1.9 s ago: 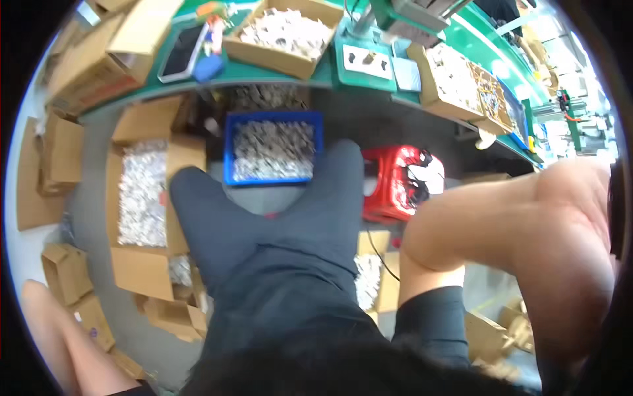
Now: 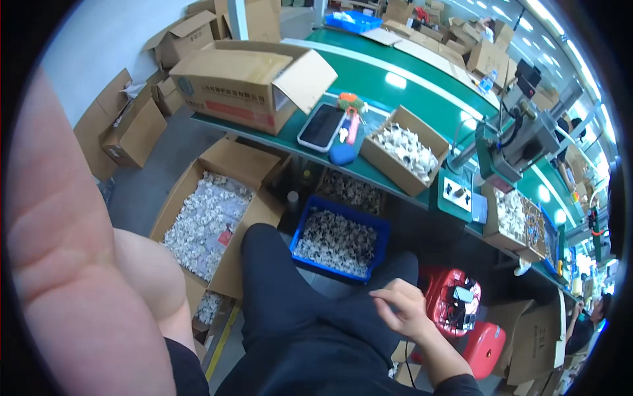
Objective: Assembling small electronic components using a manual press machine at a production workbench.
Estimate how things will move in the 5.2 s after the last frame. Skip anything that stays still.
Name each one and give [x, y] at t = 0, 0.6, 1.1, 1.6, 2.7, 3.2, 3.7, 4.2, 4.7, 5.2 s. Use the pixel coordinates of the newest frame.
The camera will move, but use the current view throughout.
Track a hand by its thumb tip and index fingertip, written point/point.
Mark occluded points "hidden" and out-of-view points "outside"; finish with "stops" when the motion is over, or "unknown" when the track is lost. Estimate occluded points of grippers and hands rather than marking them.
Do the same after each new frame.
right hand: [379, 298]/[376, 295] [308, 294]/[312, 292] [312, 302]/[315, 300] [339, 252]/[339, 258] [370, 267]/[371, 266] [358, 264]/[359, 264] [404, 272]/[403, 273] [399, 266]/[399, 268] [394, 255]/[394, 262] [398, 254]/[396, 262]

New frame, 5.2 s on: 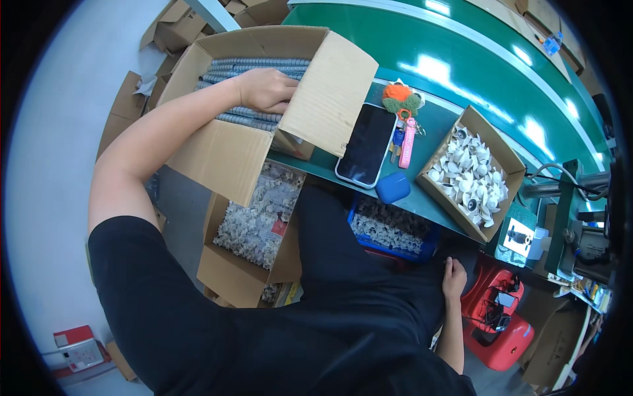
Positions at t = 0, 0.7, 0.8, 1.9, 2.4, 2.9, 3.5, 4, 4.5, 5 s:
short stack of metal rings: hidden hidden [312, 103] [263, 49] [258, 48] [256, 177] [412, 242] [381, 302] [379, 302] [359, 309]
single metal ring: hidden hidden hidden hidden hidden hidden hidden [436, 290] [412, 299] hidden
left hand: [291, 108]/[301, 94] [305, 109]/[317, 88] [312, 111]/[320, 91] [280, 63]/[275, 41] [247, 21]/[271, 28] [238, 151]/[304, 169] [424, 217]/[426, 239] [404, 291]/[411, 300] [412, 299]/[401, 304] [384, 298]/[370, 312]
right hand: [451, 259]/[448, 265] [452, 259]/[450, 267] [453, 259]/[451, 267] [451, 258]/[449, 263] [448, 259]/[447, 262] [431, 267]/[431, 264] [430, 229]/[417, 215] [440, 299]/[431, 278] [406, 311]/[411, 293] [374, 317]/[372, 308]

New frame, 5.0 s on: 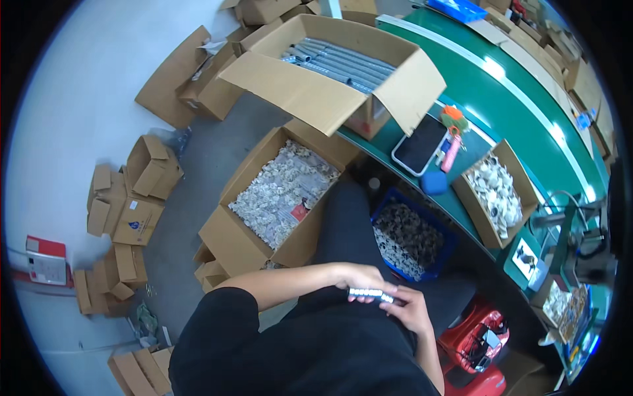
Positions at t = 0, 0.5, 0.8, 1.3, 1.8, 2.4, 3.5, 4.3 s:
short stack of metal rings: [370, 294] [371, 285] [370, 281] [376, 280] [383, 282] [390, 284] [395, 251] [366, 264]
left hand: [397, 286]/[379, 300] [389, 274]/[375, 294] [393, 271]/[377, 287] [400, 272]/[389, 283] [403, 266]/[392, 278] [403, 267]/[388, 291] [404, 252]/[399, 268] [365, 262]/[368, 268]
right hand: [382, 306]/[382, 296] [375, 291]/[374, 281] [378, 287]/[376, 277] [388, 280]/[389, 268] [389, 282]/[392, 274] [394, 290]/[396, 280] [400, 248]/[402, 226] [381, 102]/[391, 94]

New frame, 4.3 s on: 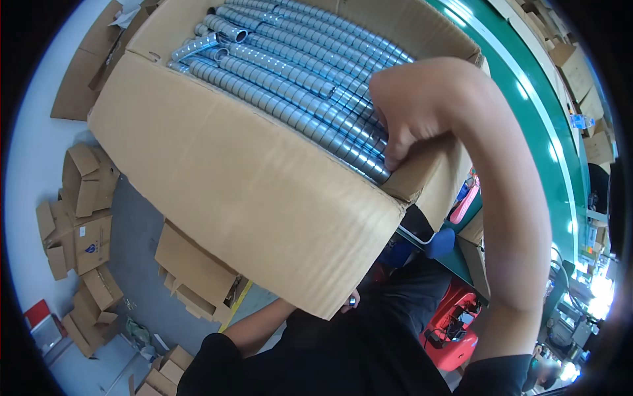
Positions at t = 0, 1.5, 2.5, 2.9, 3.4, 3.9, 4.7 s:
large cardboard box of metal rings: [292, 124] [292, 124] [292, 124] [292, 124] [292, 124] [287, 79] [277, 106]
short stack of metal rings: [351, 302] hidden hidden hidden [329, 266] hidden hidden
left hand: [349, 301]/[353, 305] [356, 296]/[359, 302] [353, 296]/[356, 302] [347, 292]/[349, 298] [334, 256]/[341, 264] [148, 82]/[162, 67] [160, 189]/[165, 167]
right hand: [395, 146]/[413, 129] [391, 156]/[420, 143] [377, 156]/[408, 145] [404, 160]/[412, 141] [387, 151]/[413, 131] [460, 141]/[460, 120] [441, 99]/[430, 79]

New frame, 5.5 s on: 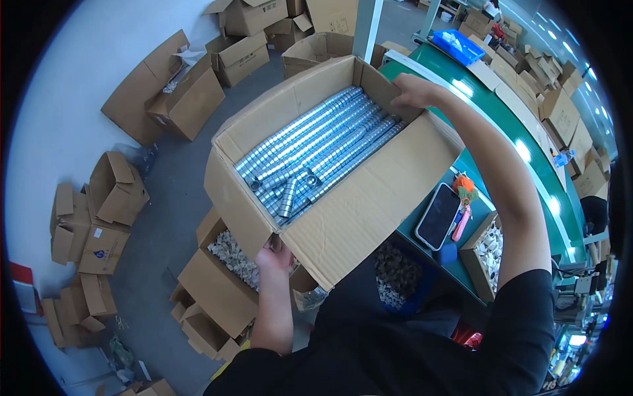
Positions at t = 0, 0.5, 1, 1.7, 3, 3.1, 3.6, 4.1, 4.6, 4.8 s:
large cardboard box of metal rings: [326, 163] [322, 165] [307, 169] [313, 168] [347, 175] stops
short stack of metal rings: hidden hidden hidden [282, 241] [383, 322] [386, 327] [417, 357] [411, 358] [399, 346] [398, 327]
single metal ring: hidden hidden hidden hidden [399, 318] [402, 322] [437, 348] [425, 350] hidden hidden
left hand: [247, 229]/[263, 211] [234, 170]/[252, 158] [234, 224]/[242, 209] [266, 234]/[282, 234] [393, 303]/[396, 310] [398, 308]/[400, 316] [428, 343]/[419, 362] [422, 345]/[413, 364] [407, 323]/[412, 336] [393, 308]/[404, 315]
right hand: [395, 105]/[400, 98] [381, 94]/[383, 86] [378, 138]/[410, 137] [363, 126]/[369, 121] [400, 321]/[399, 310] [403, 325]/[402, 314] [436, 351]/[440, 340] [428, 353]/[430, 345] [413, 346]/[420, 332] [390, 355]/[403, 343]

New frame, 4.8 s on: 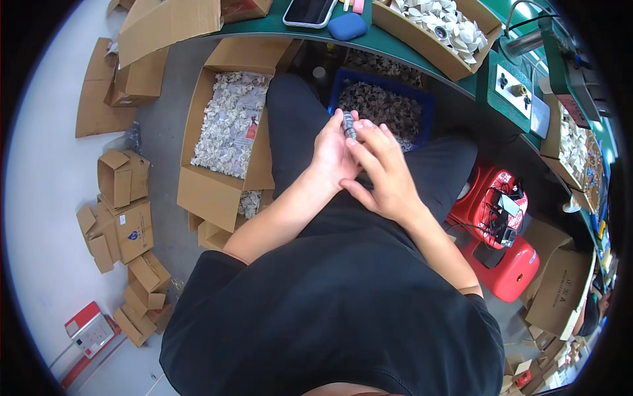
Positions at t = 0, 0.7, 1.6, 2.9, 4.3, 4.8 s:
short stack of metal rings: [350, 129] [370, 160] [369, 164] [359, 165] [366, 160] [366, 154]
left hand: [343, 111]/[360, 114] [349, 143]/[364, 146] [350, 154]/[363, 158] [361, 164]/[362, 163] [372, 151]/[371, 150] [372, 145]/[373, 145]
right hand: [352, 172]/[352, 142] [367, 150]/[368, 145] [367, 168]/[370, 156] [366, 173]/[365, 152] [566, 138]/[566, 126] [570, 133]/[573, 127]

